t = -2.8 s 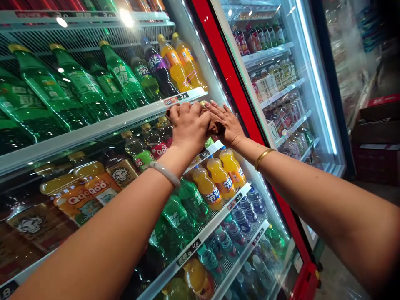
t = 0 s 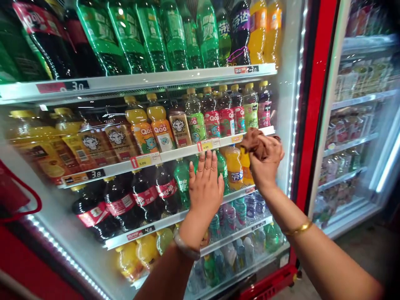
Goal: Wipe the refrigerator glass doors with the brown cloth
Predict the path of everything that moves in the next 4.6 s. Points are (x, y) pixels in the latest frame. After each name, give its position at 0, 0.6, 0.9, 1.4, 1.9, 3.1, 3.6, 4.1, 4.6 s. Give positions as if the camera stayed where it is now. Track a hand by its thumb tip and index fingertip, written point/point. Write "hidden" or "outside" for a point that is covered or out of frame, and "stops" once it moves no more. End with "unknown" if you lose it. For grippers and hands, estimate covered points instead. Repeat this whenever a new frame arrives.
brown cloth: (255, 142) (216, 180) (243, 179) (209, 182) (197, 182) (168, 203) (158, 200) (168, 184) (154, 198)
left hand: (219, 176)/(215, 152) (215, 197)/(212, 176) (215, 202)/(210, 182) (199, 209)/(195, 190) (194, 213)/(191, 197) (164, 197)/(154, 179) (161, 197)/(156, 179) (162, 198)/(152, 179) (165, 197)/(154, 179)
right hand: (253, 150)/(258, 137) (227, 188)/(222, 176) (244, 185)/(249, 171) (214, 189)/(215, 176) (205, 183)/(198, 174) (172, 204)/(164, 199) (166, 200)/(159, 191) (171, 191)/(170, 177) (162, 201)/(146, 189)

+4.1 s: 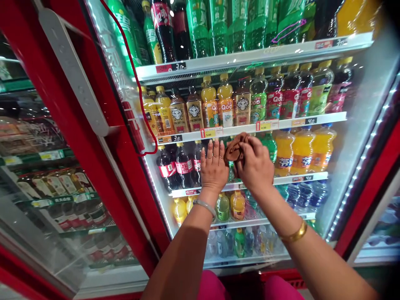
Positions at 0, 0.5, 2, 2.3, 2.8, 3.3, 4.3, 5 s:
brown cloth: (237, 148) (227, 156) (238, 148) (236, 171) (235, 179) (233, 189) (225, 168) (190, 185)
left hand: (224, 161)/(222, 143) (227, 160)/(222, 143) (224, 160)/(222, 143) (224, 160)/(222, 143) (225, 160)/(223, 143) (224, 161)/(224, 144) (212, 172)/(210, 155) (181, 185)/(173, 166)
right hand: (239, 153)/(238, 142) (231, 160)/(224, 147) (233, 155)/(233, 151) (233, 173)/(232, 170) (233, 180)/(232, 178) (232, 191)/(231, 189) (221, 173)/(221, 169) (189, 187)/(187, 184)

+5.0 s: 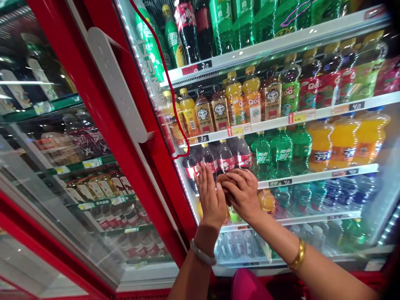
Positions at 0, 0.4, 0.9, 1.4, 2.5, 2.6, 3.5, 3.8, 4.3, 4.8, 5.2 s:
brown cloth: (225, 183) (213, 162) (217, 175) (218, 170) (219, 170) (223, 179) (208, 158) (221, 174) (226, 183) (221, 181) (211, 157)
left hand: (217, 184)/(209, 165) (211, 187)/(207, 162) (223, 182)/(224, 177) (224, 181)/(225, 175) (223, 178)/(223, 172) (227, 187)/(229, 182) (214, 162)/(212, 157) (224, 180)/(227, 175) (228, 187)/(230, 182) (224, 185)/(225, 181) (218, 160)/(215, 156)
right hand: (224, 186)/(222, 183) (215, 184)/(208, 163) (228, 158)/(225, 142) (228, 161)/(226, 145) (229, 164)/(227, 148) stops

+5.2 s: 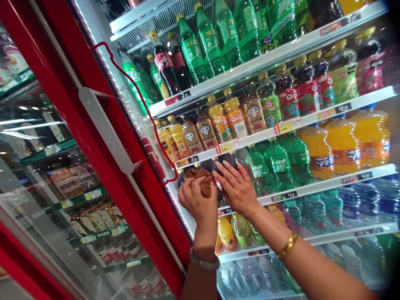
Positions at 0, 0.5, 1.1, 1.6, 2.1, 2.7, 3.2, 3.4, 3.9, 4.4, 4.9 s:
brown cloth: (200, 180) (202, 186) (207, 192) (223, 210) (221, 208) (225, 214) (216, 203) (222, 213) (200, 200) (207, 207) (221, 222)
left hand: (207, 182)/(203, 179) (209, 189)/(205, 186) (213, 195)/(209, 192) (226, 215)/(226, 212) (226, 214)/(226, 211) (229, 221)/(229, 218) (220, 205)/(220, 202) (227, 218)/(227, 215) (206, 203)/(202, 200) (211, 209)/(208, 206) (224, 224)/(222, 221)
right hand: (222, 185)/(213, 172) (223, 185)/(213, 173) (222, 184)/(213, 173) (223, 185)/(213, 173) (222, 185)/(213, 173) (223, 185)/(213, 174) (222, 185)/(213, 173) (223, 187)/(214, 174) (229, 196)/(219, 183) stops

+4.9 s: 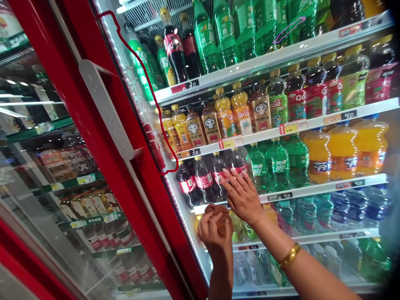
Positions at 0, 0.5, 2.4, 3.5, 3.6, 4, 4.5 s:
brown cloth: (217, 215) (223, 223) (236, 190) (224, 200) (230, 205) (244, 201) (258, 201)
left hand: (220, 217)/(219, 215) (225, 229)/(226, 226) (232, 206)/(215, 189) unknown
right hand: (228, 192)/(221, 178) (228, 192)/(220, 179) (239, 206)/(238, 199) (237, 210)/(228, 204) (246, 219)/(236, 212) (256, 205)/(241, 201) (265, 203)/(256, 194)

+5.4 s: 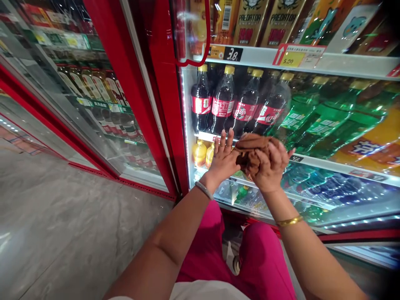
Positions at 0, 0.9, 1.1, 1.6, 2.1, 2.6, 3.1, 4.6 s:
brown cloth: (252, 150) (263, 154) (252, 165) (257, 159) (269, 160) (281, 160) (299, 162) (311, 167)
left hand: (245, 164)/(243, 137) (242, 163)/(244, 137) (242, 161)/(244, 137) (240, 162)/(243, 138) (243, 169)/(243, 145) (252, 174)/(252, 149) (258, 180)/(269, 158) (262, 179)/(273, 158)
right hand: (251, 161)/(257, 152) (257, 162)/(258, 154) (250, 172)/(250, 166) (255, 164)/(260, 157) (266, 164)/(276, 156) (278, 163)/(293, 155) (291, 166)/(315, 157) (301, 168)/(324, 162)

